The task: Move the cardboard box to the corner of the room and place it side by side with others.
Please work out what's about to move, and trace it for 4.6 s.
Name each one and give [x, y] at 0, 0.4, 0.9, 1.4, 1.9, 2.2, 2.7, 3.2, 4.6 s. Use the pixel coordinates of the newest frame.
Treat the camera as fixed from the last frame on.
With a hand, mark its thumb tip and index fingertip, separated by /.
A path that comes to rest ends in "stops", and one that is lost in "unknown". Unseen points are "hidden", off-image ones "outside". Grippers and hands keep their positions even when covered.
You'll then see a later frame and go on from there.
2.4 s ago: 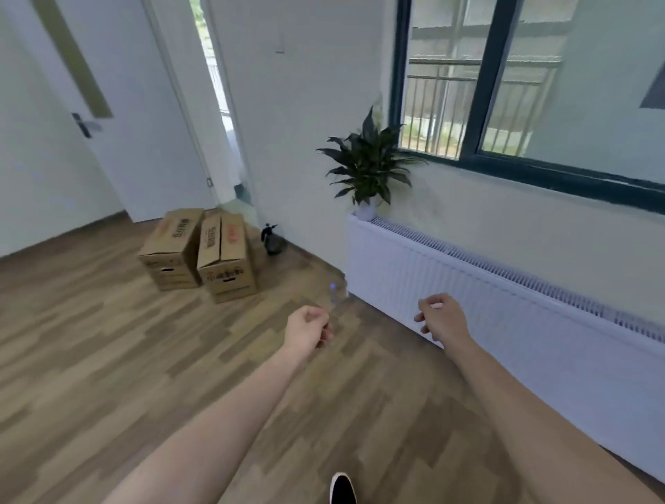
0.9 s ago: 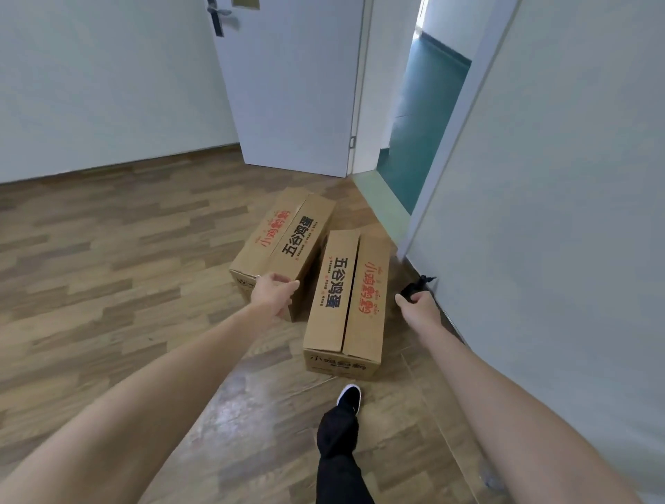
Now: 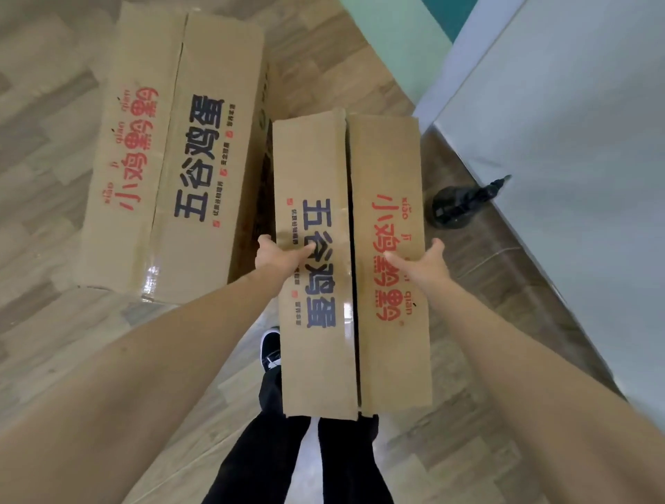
brown cardboard egg box with red and black print: [353, 265] [351, 262] [349, 270] [392, 342] hidden hidden hidden hidden outside
left hand: [314, 244]/[273, 235] [316, 257]/[294, 248] [316, 272]/[295, 261] [336, 471]/[268, 366] unknown
right hand: [381, 252]/[434, 240] [374, 251]/[413, 246] [381, 268]/[414, 261] outside unknown

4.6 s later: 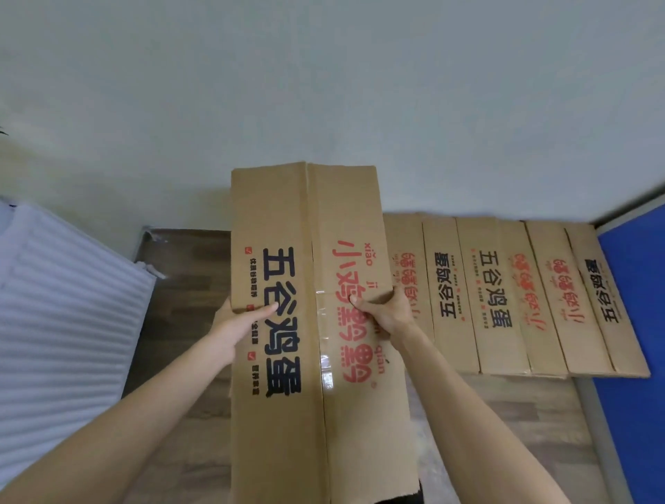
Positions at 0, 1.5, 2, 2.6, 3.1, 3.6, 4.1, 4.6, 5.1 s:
brown cardboard egg box with red and black print: [317, 327] [343, 285] [342, 286] [345, 294] [345, 294] [345, 294] hidden hidden hidden
left hand: [283, 306]/[258, 293] [325, 279]/[304, 270] [323, 280]/[304, 271] [297, 184]/[299, 183] [156, 389]/[179, 369] unknown
right hand: [344, 299]/[373, 292] [362, 285]/[369, 276] [366, 292]/[367, 279] [371, 201]/[368, 205] [381, 296]/[396, 327] unknown

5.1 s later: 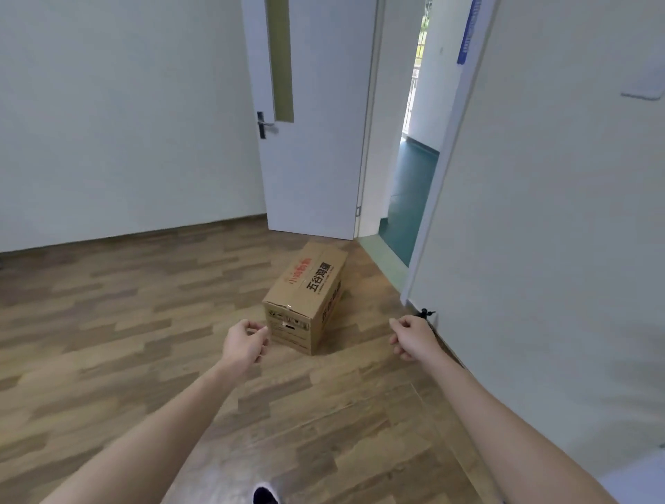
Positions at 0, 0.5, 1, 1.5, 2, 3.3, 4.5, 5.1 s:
brown cardboard egg box with red and black print: [306, 293] [306, 293] [306, 293] [306, 293] [309, 288] [308, 296] [330, 163] [380, 266]
left hand: [262, 330]/[263, 330] [246, 220]/[246, 219] [272, 187]/[270, 190] [292, 187]/[286, 192] [300, 249]/[290, 251] [299, 256]/[295, 264] [274, 110]/[303, 121] [298, 170]/[350, 187]
right hand: [393, 318]/[392, 331] [333, 214]/[334, 222] [333, 194]/[334, 199] [333, 206]/[338, 212] [323, 258]/[335, 265] [317, 270]/[324, 274] [307, 133]/[343, 142] [325, 240]/[356, 252]

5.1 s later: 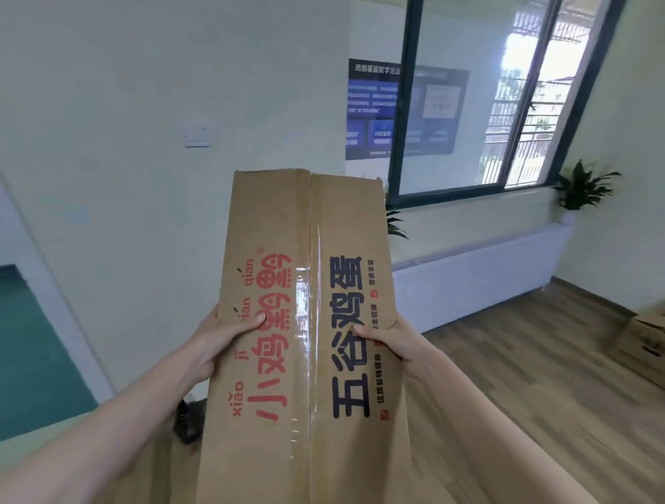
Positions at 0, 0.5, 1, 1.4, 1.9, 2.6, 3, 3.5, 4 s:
brown cardboard egg box with red and black print: [306, 338] [563, 328] [633, 295] outside outside outside outside outside [648, 279]
left hand: [268, 325]/[258, 305] [540, 303]/[506, 294] [617, 268]/[588, 265] [652, 243]/[627, 243] outside outside outside outside/[659, 238] [642, 267]/[631, 268]
right hand: [353, 335]/[358, 318] [625, 335]/[624, 324] outside outside outside outside outside outside outside

